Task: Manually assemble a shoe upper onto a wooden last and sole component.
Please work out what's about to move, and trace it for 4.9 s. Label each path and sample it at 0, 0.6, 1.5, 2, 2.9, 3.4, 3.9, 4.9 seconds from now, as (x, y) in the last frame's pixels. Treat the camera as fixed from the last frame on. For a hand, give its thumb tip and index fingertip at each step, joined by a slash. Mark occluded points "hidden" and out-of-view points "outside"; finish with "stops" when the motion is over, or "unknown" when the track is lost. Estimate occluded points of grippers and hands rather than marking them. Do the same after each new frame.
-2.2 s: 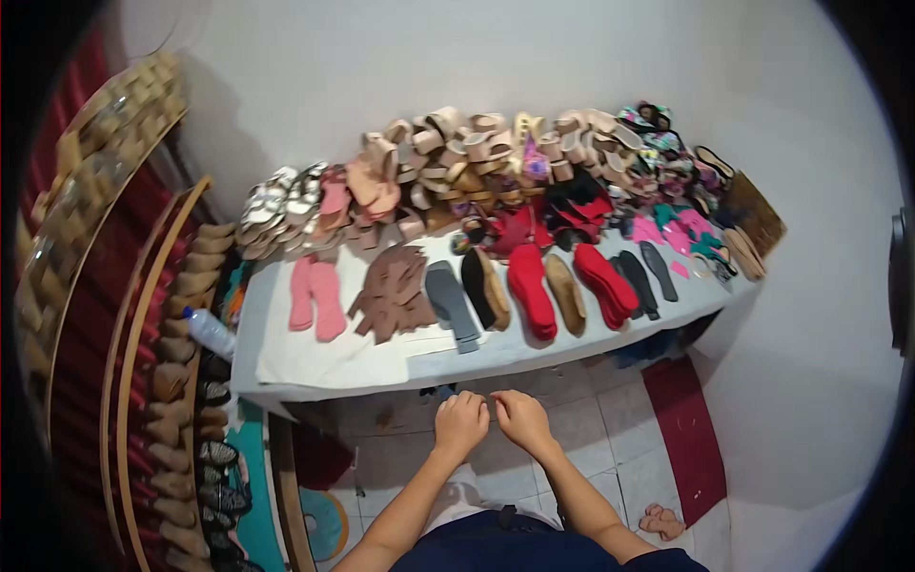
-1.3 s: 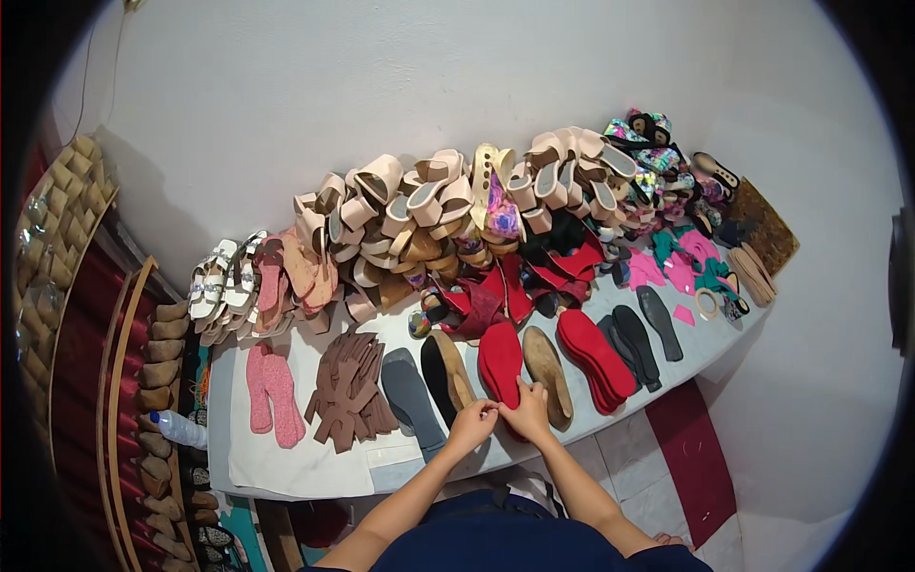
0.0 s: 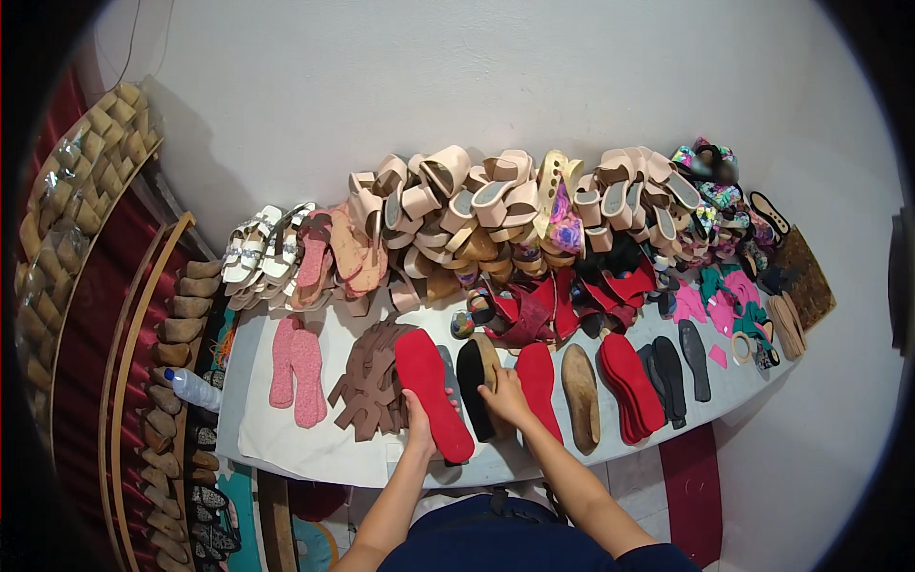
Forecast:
red insole: (432, 393) (417, 390) (448, 395) (449, 357) (535, 388) (587, 440) (587, 441) (463, 409)
wooden shoe last: (492, 366) (492, 366) (494, 389) (475, 395) (512, 395) (565, 381) (552, 386) (445, 405)
black sole: (473, 386) (455, 399) (441, 385) (433, 377) stops
left hand: (404, 388)/(439, 383) (376, 387)/(424, 377) (422, 386)/(458, 382) (443, 383)/(477, 381) (488, 378)/(526, 381) (547, 366)/(581, 370) (530, 373)/(566, 369) (429, 389)/(463, 392)
right hand: (481, 387)/(497, 366) (446, 359)/(456, 362) (500, 409)/(514, 378) (477, 425)/(502, 388) (559, 337)/(526, 339) (577, 315)/(558, 315) (557, 316)/(539, 318) (558, 290)/(554, 286)

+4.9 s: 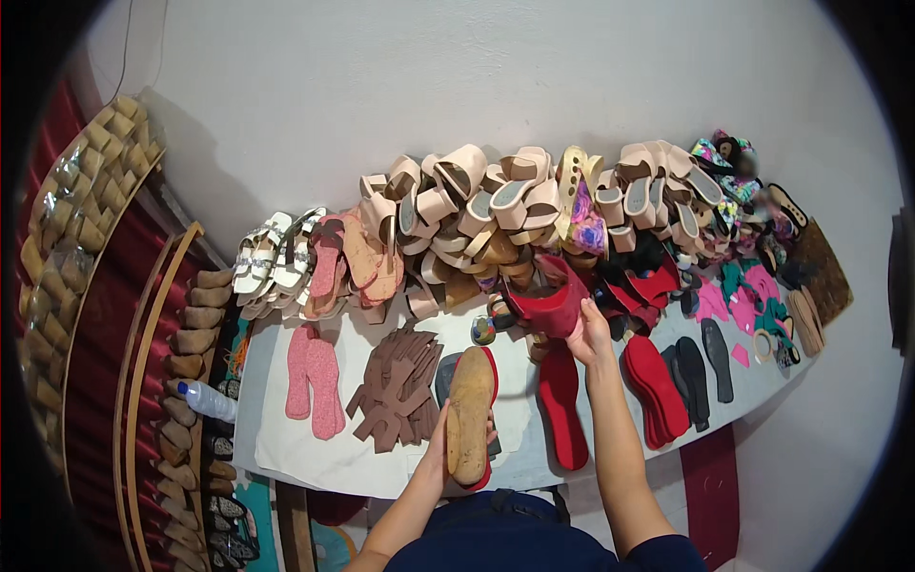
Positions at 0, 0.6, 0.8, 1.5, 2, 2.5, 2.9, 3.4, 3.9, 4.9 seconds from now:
red insole: (489, 422) (482, 477) hidden hidden hidden (505, 362) (498, 368) (490, 371) (480, 375) (482, 371)
wooden shoe last: (469, 415) (484, 411) (490, 422) (490, 437) (491, 442) (490, 448) (490, 453) (489, 447) (488, 456) (488, 456)
maroon shoe upper: (550, 303) (515, 334) (511, 358) (503, 376) (498, 385) (494, 392) (492, 398) (485, 389) (484, 399) (495, 401)
left hand: (453, 400)/(488, 401) (466, 385)/(502, 396) (474, 392)/(509, 404) (480, 400)/(511, 412) (480, 410)/(505, 418) (477, 416)/(505, 423) (479, 425)/(504, 430) (475, 417)/(508, 424) (470, 444)/(486, 440) (467, 384)/(479, 379)
right hand: (586, 295)/(582, 290) (534, 320)/(526, 309) (524, 341)/(518, 332) (522, 367)/(511, 358) (519, 377)/(508, 366) (516, 381)/(516, 354) (512, 378)/(506, 357) (493, 367)/(489, 358) (495, 377)/(489, 367) (504, 367)/(493, 362)

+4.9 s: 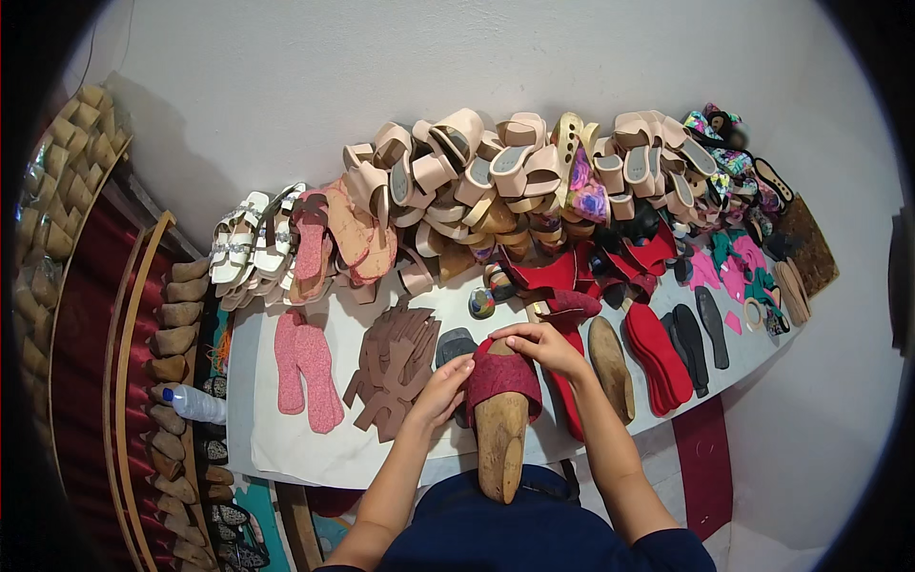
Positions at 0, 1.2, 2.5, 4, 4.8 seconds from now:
right hand: (509, 342)/(496, 337) (505, 341)/(496, 343) (503, 342)/(493, 344) (524, 334)/(523, 349) (513, 335)/(498, 346)

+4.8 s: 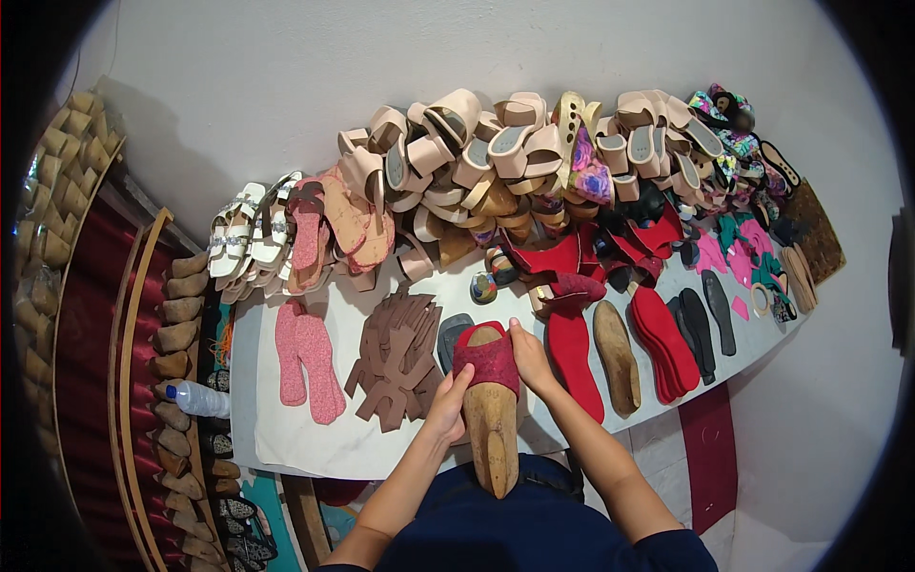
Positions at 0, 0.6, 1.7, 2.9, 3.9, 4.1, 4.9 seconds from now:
right hand: (515, 320)/(501, 332) (509, 318)/(478, 327) (514, 315)/(504, 347) (499, 311)/(485, 323) (486, 323)/(479, 329) stops

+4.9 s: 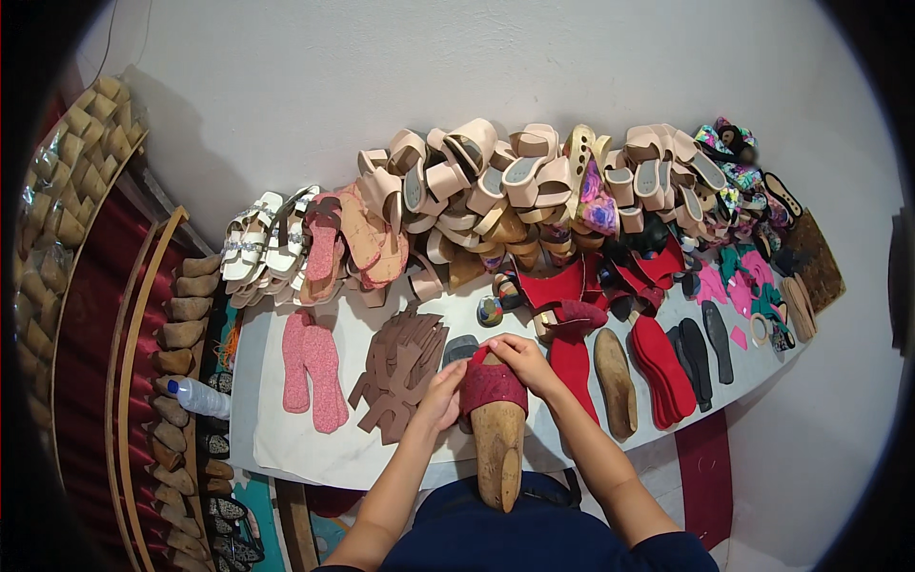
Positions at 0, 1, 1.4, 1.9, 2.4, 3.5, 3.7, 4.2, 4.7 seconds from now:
left hand: (461, 363)/(478, 357) (464, 357)/(482, 356) (459, 349)/(482, 352) (464, 369)/(474, 376) (474, 391)/(483, 369) (455, 403)/(468, 393) (452, 373)/(470, 383) (463, 373)/(483, 369) (461, 367)/(470, 377)

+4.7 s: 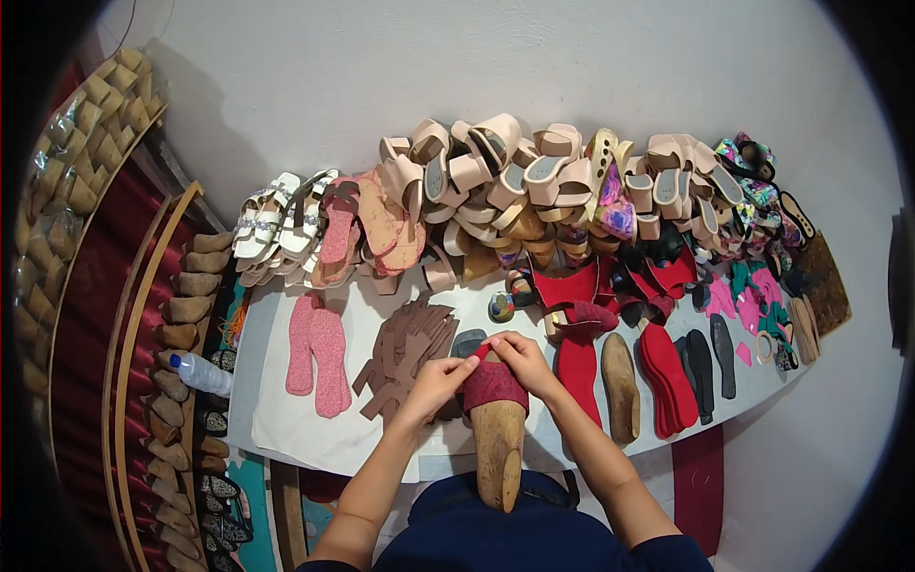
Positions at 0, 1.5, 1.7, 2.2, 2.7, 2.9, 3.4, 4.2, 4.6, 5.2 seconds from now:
red insole: (482, 350) (485, 346) (490, 345) (472, 345) (465, 345) (466, 346) (467, 345) (458, 350) (435, 317) (466, 386)
wooden shoe last: (497, 445) (498, 442) (500, 440) (490, 437) (487, 434) (487, 436) (489, 436) (486, 431) (487, 413) (527, 381)
maroon shoe upper: (495, 385) (496, 381) (503, 377) (486, 375) (479, 372) (480, 374) (481, 373) (473, 374) (443, 340) (457, 340)
left hand: (468, 360)/(475, 371) (462, 343)/(512, 353) (471, 341)/(522, 356) (452, 347)/(502, 357) (442, 345)/(496, 353) (443, 346)/(501, 355) (436, 356)/(493, 361) (439, 357)/(488, 360) (408, 327)/(457, 325) (414, 320)/(473, 318)
right hand: (493, 340)/(484, 346) (502, 336)/(489, 342) (525, 323)/(504, 316) (541, 360)/(522, 356) (507, 385)/(492, 403) (510, 387)/(492, 404) (512, 386)/(493, 406) (485, 440)/(519, 383) (505, 436)/(500, 377) (528, 401)/(545, 363)

